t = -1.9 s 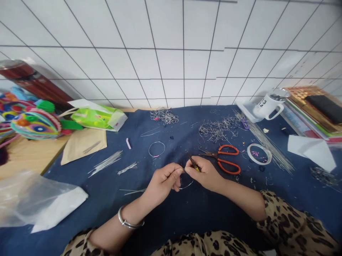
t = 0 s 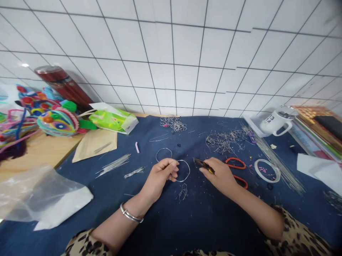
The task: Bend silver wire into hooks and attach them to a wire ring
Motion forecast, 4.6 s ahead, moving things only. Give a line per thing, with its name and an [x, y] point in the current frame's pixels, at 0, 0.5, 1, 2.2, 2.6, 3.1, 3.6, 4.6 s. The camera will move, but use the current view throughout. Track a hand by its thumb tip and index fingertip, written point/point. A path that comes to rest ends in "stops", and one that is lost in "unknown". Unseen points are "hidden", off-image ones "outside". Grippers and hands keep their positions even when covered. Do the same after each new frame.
black and yellow needle-nose pliers: [205, 166] [198, 156] [195, 158] [193, 162] [193, 163] [193, 163] [193, 165] [191, 168]
silver wire ring: [182, 171] [182, 172] [182, 171] [180, 167] [181, 175] [176, 174] [174, 179] [176, 181]
small silver wire hook: [194, 162] [186, 152] [184, 154] [181, 157] [180, 159] [176, 156] [179, 159] [181, 167]
left hand: [176, 163]/[179, 165] [179, 166]/[179, 170] [177, 165]/[180, 170] [179, 168]/[181, 165] [178, 167]/[181, 169] [173, 163]/[176, 164] [175, 165]/[179, 168] [179, 167]/[181, 172]
right hand: [203, 168]/[204, 167] [200, 159]/[203, 160] [196, 161]/[200, 161] [194, 165]/[198, 166] [194, 166]/[198, 166] [195, 167]/[193, 159] [193, 171]/[193, 166] [195, 169]/[194, 165]

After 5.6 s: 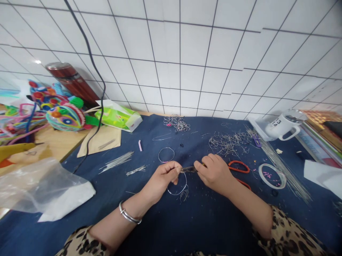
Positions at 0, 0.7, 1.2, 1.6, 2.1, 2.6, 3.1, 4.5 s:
black and yellow needle-nose pliers: [193, 169] [193, 169] [194, 169] [194, 169] [194, 170] [194, 170] [195, 168] [190, 176]
silver wire ring: [177, 182] [177, 183] [182, 177] [180, 178] [180, 179] [178, 183] [177, 178] [177, 174]
left hand: [181, 167]/[182, 174] [180, 168]/[181, 173] [182, 168]/[182, 170] [181, 168]/[182, 171] [181, 169]/[182, 172] [182, 170]/[183, 173] [178, 167]/[180, 168] [174, 164]/[175, 165]
right hand: [200, 169]/[196, 164] [198, 169]/[195, 166] [194, 173]/[194, 171] [195, 171]/[194, 169] [197, 170]/[195, 168] [197, 170]/[195, 168] [194, 171]/[196, 169] [185, 184]/[190, 175]

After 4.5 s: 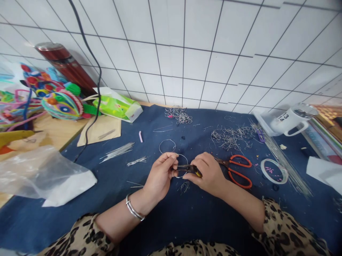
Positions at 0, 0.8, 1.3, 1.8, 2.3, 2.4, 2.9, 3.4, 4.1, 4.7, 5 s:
black and yellow needle-nose pliers: [192, 169] [199, 162] [198, 158] [198, 158] [200, 156] [199, 157] [199, 158] [199, 160] [196, 160] [201, 160] [200, 161]
silver wire ring: [179, 166] [181, 174] [186, 183] [185, 183] [187, 183] [187, 183] [187, 183] [188, 179] stops
small silver wire hook: hidden [184, 156] [192, 165] [191, 165] [192, 164] [192, 164] hidden hidden hidden [191, 163] [190, 164]
left hand: [176, 156]/[177, 158] [183, 161]/[183, 164] [189, 169]/[189, 173] [190, 168]/[188, 172] [191, 169]/[190, 174] [191, 170]/[190, 174] [191, 168]/[191, 173] [191, 168]/[192, 171] [187, 163]/[186, 167] [188, 165]/[188, 171] [186, 165]/[185, 170]
right hand: [187, 177]/[192, 168] [189, 180]/[195, 163] [192, 170]/[197, 161] [193, 171]/[196, 162] [197, 163]/[195, 161] [196, 164]/[195, 164] [196, 165]/[195, 167] [196, 166]/[194, 168] [193, 170]/[192, 164] [195, 166]/[196, 167] [194, 167]/[195, 171]

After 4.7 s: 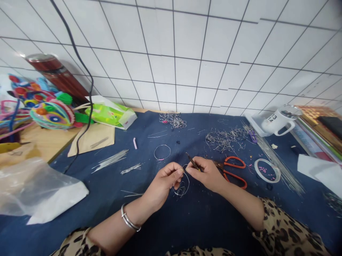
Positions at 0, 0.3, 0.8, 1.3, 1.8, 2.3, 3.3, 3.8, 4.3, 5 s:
silver wire ring: [181, 183] [180, 182] [180, 186] [181, 183] [181, 184] [175, 174] [175, 173] [175, 174] [175, 175] hidden
left hand: [182, 169]/[182, 175] [180, 169]/[180, 174] [182, 171]/[182, 176] [183, 170]/[184, 173] [184, 170]/[184, 174] [177, 162]/[178, 165] stops
right hand: [189, 169]/[190, 171] [188, 171]/[190, 175] [188, 169]/[187, 171] [187, 169]/[187, 173] [187, 170]/[187, 172] [195, 166]/[193, 163] [193, 168]/[192, 165] [192, 169]/[192, 167] stops

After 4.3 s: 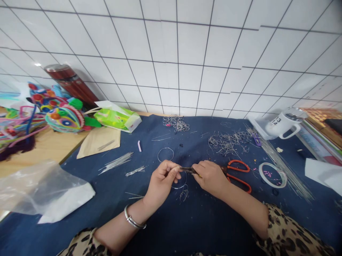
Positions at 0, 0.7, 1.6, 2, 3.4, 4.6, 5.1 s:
black and yellow needle-nose pliers: [191, 170] [192, 171] [193, 169] [196, 168] [199, 166] [197, 166] [195, 166]
silver wire ring: [178, 178] hidden [178, 179] [178, 183] [185, 179] [186, 179] [180, 173]

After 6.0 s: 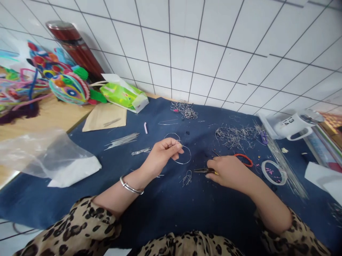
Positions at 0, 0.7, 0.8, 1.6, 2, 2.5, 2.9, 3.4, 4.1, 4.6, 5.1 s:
black and yellow needle-nose pliers: [208, 171] [204, 171] [204, 171] [200, 162] [200, 160] [199, 161] [200, 160] [201, 162] [203, 155] [202, 152] [201, 152]
silver wire ring: [182, 155] [184, 157] [184, 157] [183, 157] [182, 154] [182, 153] [182, 152] [182, 153] [186, 159] [190, 164] [191, 165]
small silver wire hook: hidden hidden hidden [188, 164] [187, 162] [187, 164] [189, 164] [190, 165] [189, 153] [187, 150] [187, 150]
left hand: [181, 145]/[181, 148] [184, 148]/[184, 151] [184, 148]/[184, 151] [183, 148]/[183, 151] [181, 146]/[181, 148] [180, 145]/[181, 147] [180, 144]/[180, 147] [181, 145]/[181, 148] [186, 149]/[186, 153] [189, 153]/[190, 157] [189, 154]/[191, 158]
right hand: [209, 175]/[213, 171] [203, 175]/[209, 173] [204, 175]/[209, 173] [207, 161]/[206, 160] [206, 159]/[203, 157] [205, 159]/[203, 159] [206, 157]/[206, 160] [206, 161]/[208, 163] [206, 157]/[208, 158] [206, 154]/[206, 153] [205, 153]/[206, 152]

